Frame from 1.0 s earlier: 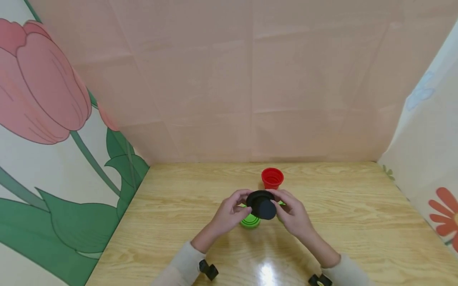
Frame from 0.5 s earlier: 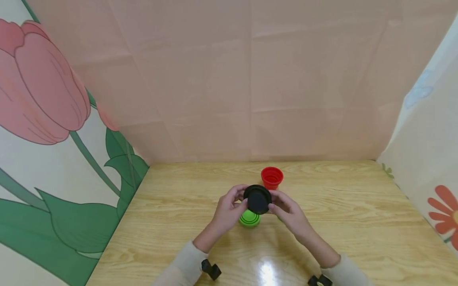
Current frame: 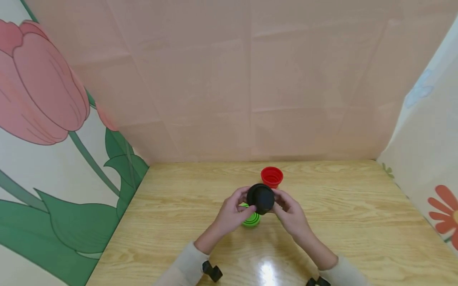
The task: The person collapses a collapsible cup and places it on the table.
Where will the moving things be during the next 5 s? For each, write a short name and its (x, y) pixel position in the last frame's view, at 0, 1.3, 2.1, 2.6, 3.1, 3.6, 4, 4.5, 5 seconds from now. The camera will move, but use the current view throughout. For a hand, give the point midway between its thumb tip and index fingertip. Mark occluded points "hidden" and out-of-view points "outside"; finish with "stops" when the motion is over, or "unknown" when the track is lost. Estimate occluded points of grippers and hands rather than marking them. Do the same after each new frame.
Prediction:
black collapsible cup: (260, 199) (257, 212) (254, 203) (254, 208) (258, 208) (259, 212) stops
left hand: (264, 198) (259, 202) (253, 197) (259, 199) (260, 197) (264, 200) stops

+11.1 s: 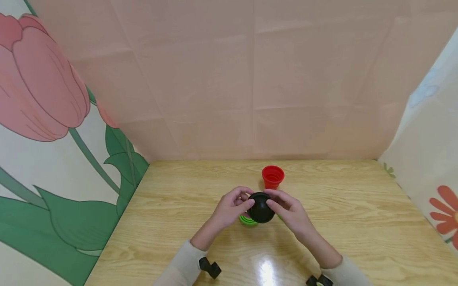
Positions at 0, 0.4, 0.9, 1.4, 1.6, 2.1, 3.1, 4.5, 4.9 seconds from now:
black collapsible cup: (260, 207) (261, 210) (260, 212) (263, 209) (260, 207) (258, 200) (263, 209) (247, 205) (240, 204)
left hand: (263, 198) (264, 200) (262, 203) (263, 200) (261, 201) (257, 201) (263, 215) (247, 203) (240, 203)
right hand: (275, 197) (273, 198) (272, 200) (275, 196) (277, 195) (279, 195) (276, 202) (263, 197) (256, 196)

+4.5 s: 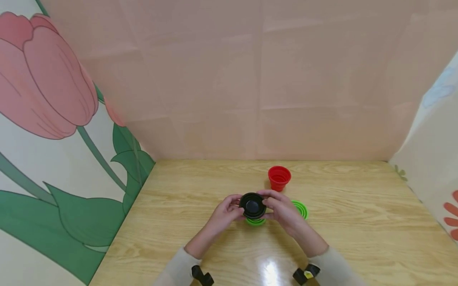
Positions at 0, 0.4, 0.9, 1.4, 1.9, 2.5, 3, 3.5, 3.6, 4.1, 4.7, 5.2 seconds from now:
black collapsible cup: (253, 206) (245, 205) (237, 206) (229, 206) (222, 208) (213, 210) stops
left hand: (252, 203) (245, 204) (238, 202) (231, 204) (224, 205) (218, 207) (217, 206) (220, 199) (224, 195) (247, 187) (270, 181) (280, 179)
right hand: (269, 198) (261, 197) (253, 198) (246, 199) (239, 201) (233, 204) (232, 206) (236, 201) (241, 198) (264, 187) (286, 182) (291, 180)

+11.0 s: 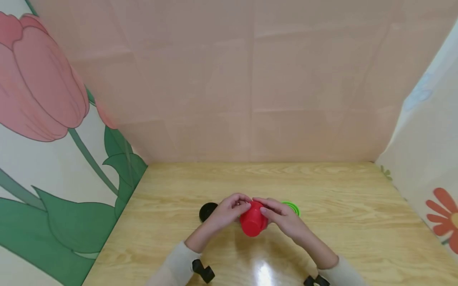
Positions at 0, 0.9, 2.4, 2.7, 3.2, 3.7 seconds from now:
left hand: (259, 204) (261, 208) (263, 213) (264, 213) (261, 211) (262, 208)

